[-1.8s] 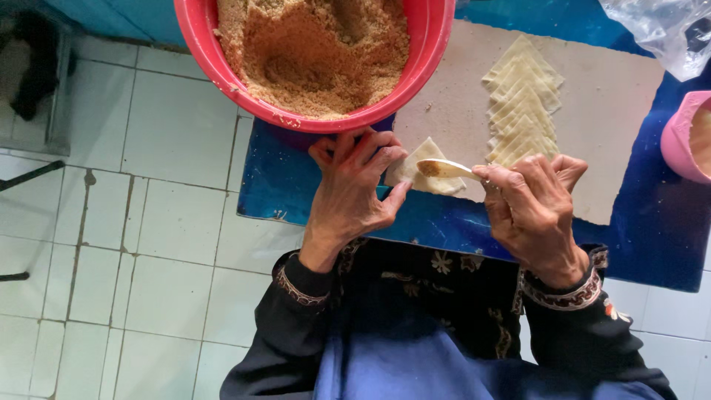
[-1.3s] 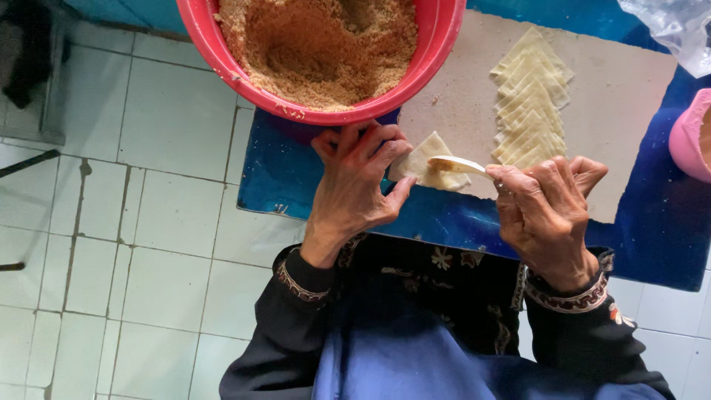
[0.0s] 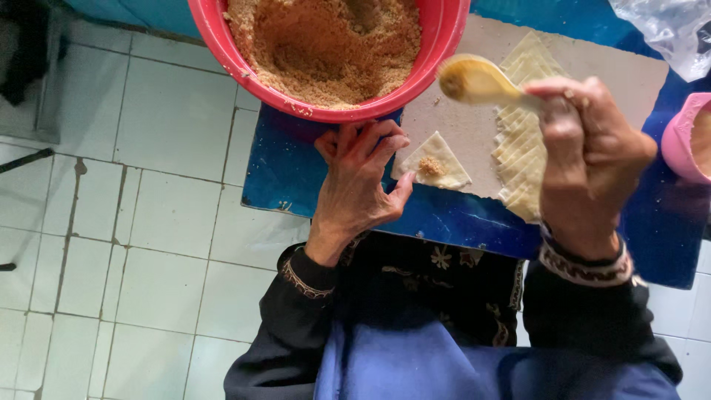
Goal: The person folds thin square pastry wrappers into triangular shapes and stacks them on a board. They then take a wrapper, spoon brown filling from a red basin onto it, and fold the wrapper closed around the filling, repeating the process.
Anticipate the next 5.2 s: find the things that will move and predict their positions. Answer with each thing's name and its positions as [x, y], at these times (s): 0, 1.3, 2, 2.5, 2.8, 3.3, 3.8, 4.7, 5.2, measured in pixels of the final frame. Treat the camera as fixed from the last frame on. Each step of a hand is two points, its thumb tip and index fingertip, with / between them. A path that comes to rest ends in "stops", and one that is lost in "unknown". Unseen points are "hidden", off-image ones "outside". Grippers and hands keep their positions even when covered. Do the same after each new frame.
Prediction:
small plastic spoon: [505, 91] [330, 65] stops
thin pastry wrapper: [432, 166] [437, 165] [435, 162] [437, 160] [437, 159] [435, 152] stops
left hand: [410, 179]/[405, 146] [412, 162]/[417, 158] [423, 163]/[425, 151] [417, 182]/[428, 170] [414, 182]/[428, 169] [424, 167]/[425, 155] [427, 157]/[428, 147] [427, 162]/[430, 151] [428, 163]/[433, 137]
right hand: [543, 100]/[523, 94] [470, 174]/[475, 170] [445, 176]/[447, 152] [443, 178]/[444, 161] [440, 189]/[441, 166] [443, 166]/[445, 155] [443, 157]/[445, 149] [443, 160]/[443, 148] [451, 154]/[450, 149]

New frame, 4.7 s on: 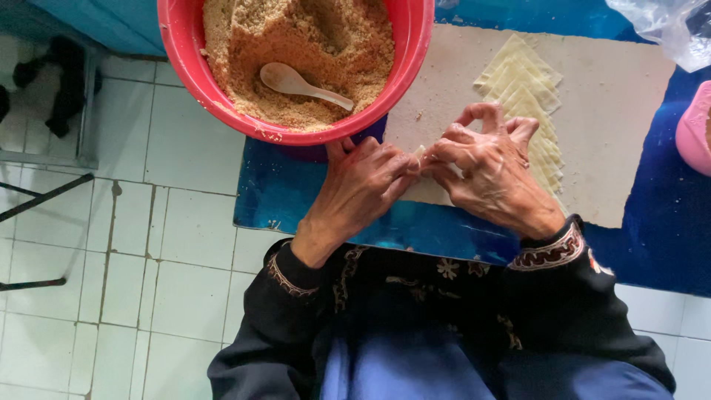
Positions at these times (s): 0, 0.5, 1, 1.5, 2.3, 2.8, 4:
thin pastry wrapper: [421, 159] [418, 162] [427, 155] [418, 134] [419, 128] [369, 157] [347, 169]
thin pastry wrapper: hidden hidden hidden hidden [524, 215] [522, 211] [530, 123]
left hand: [411, 176]/[413, 164] [412, 176]/[414, 151] [410, 169]/[418, 147] [389, 161]/[411, 105] [416, 158]/[406, 99] [356, 164]/[359, 139] [483, 222]/[494, 191]
right hand: [427, 173]/[426, 161] [434, 167]/[432, 162] [440, 161]/[433, 150] [421, 165]/[432, 121] [534, 236]/[546, 227] [528, 226]/[538, 224] [536, 131]/[547, 129]

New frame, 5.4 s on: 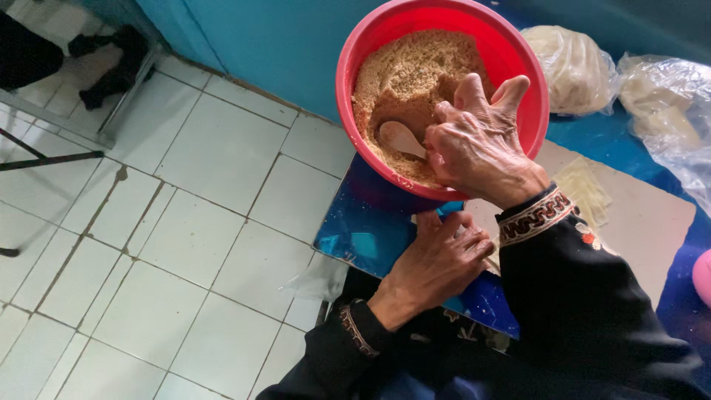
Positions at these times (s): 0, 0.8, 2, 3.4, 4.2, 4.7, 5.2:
small plastic spoon: [420, 149] [420, 132] [537, 166] [550, 277] [548, 278] [548, 279] [554, 277]
thin pastry wrapper: [492, 256] [489, 257] [513, 262] [516, 272] stops
left hand: [480, 259]/[479, 247] [485, 266]/[484, 246] [490, 279]/[490, 253] [493, 288]/[495, 260] stops
right hand: [437, 154]/[444, 147] [431, 126]/[435, 130] [567, 170]/[556, 167] [558, 284]/[567, 278] [558, 294]/[568, 285] [558, 293]/[568, 284] [572, 289]/[573, 282]

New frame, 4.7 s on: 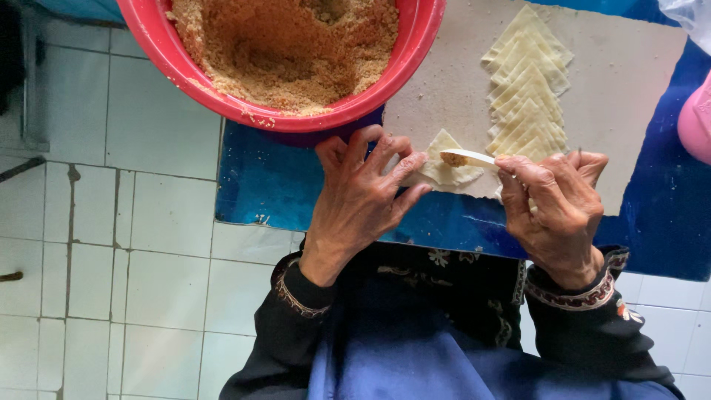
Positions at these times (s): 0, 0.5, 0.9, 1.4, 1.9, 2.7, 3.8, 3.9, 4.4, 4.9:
small plastic spoon: [487, 160] [495, 155] [488, 163] [405, 38] [474, 174] [487, 173] [507, 153] [503, 132] [365, 77] [365, 77]
left hand: [427, 191]/[420, 158] [426, 189]/[422, 158] [424, 192]/[421, 128] [419, 185]/[413, 154] [423, 195]/[412, 165] [422, 201]/[410, 163] [421, 197]/[411, 165] [419, 195]/[411, 163] [414, 185]/[410, 171] [417, 173]/[417, 165]
right hand: [499, 173]/[504, 160] [513, 164]/[513, 156] [510, 164]/[505, 160] [432, 52]/[422, 35] [507, 193]/[497, 182] [508, 188]/[500, 176] [532, 171]/[531, 154] [528, 150]/[525, 131] [470, 147]/[468, 133] [487, 167]/[493, 169]

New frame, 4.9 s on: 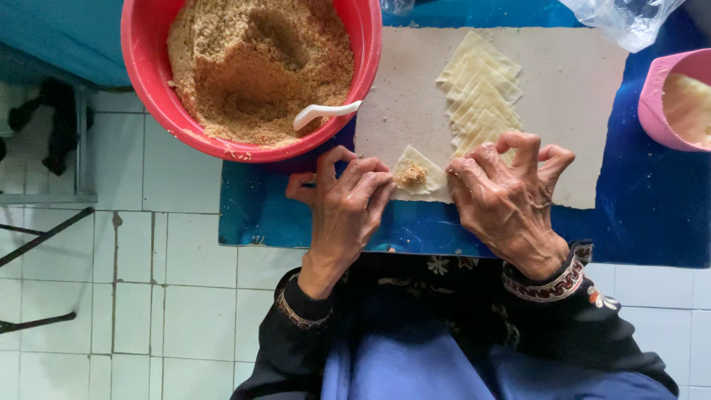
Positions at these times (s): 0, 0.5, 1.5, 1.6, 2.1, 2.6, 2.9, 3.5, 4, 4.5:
thin pastry wrapper: [416, 176] [412, 174] [412, 168] [412, 167] [413, 164] [417, 167] [417, 162] [412, 158] stops
left hand: [390, 187]/[387, 179] [391, 191]/[386, 180] [402, 184]/[403, 175] [406, 181]/[406, 172] [402, 187]/[407, 175] [407, 189]/[411, 178] [409, 187]/[413, 176] [407, 181]/[408, 166] [404, 174]/[405, 164] [408, 182]/[410, 169]
right hand: [453, 174]/[456, 175] [426, 184]/[429, 171] [424, 183]/[420, 173] [424, 180]/[423, 170] [420, 191]/[411, 170] [424, 187]/[424, 173] [420, 188]/[417, 170] [415, 173]/[418, 163] [418, 169]/[419, 159] [421, 166]/[423, 162]

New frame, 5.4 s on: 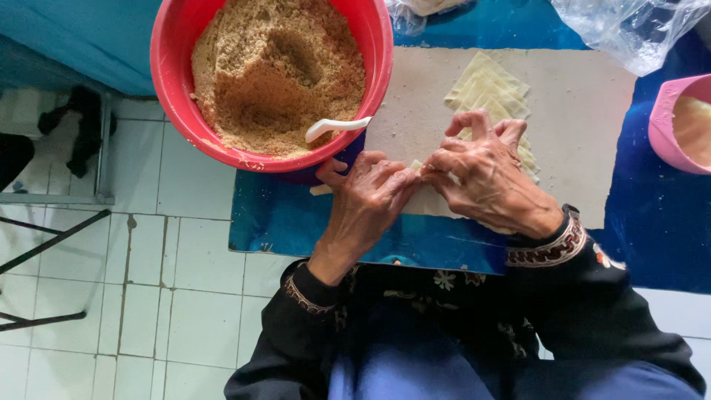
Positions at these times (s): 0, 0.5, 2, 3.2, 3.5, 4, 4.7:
thin pastry wrapper: [416, 170] [415, 172] [415, 145] hidden hidden [339, 178] [339, 178]
thin pastry wrapper: hidden hidden hidden [503, 217] [503, 217] [504, 216] [520, 198]
left hand: [415, 188]/[416, 173] [410, 188]/[414, 163] [385, 179]/[404, 134] [429, 234]/[394, 188] [436, 226]/[409, 192] [467, 240]/[483, 218] [467, 239]/[482, 219]
right hand: [431, 177]/[431, 172] [426, 176]/[425, 170] [416, 171]/[421, 138] [514, 230]/[520, 215] [513, 232]/[518, 225] [511, 243]/[518, 227] [541, 202]/[544, 194]

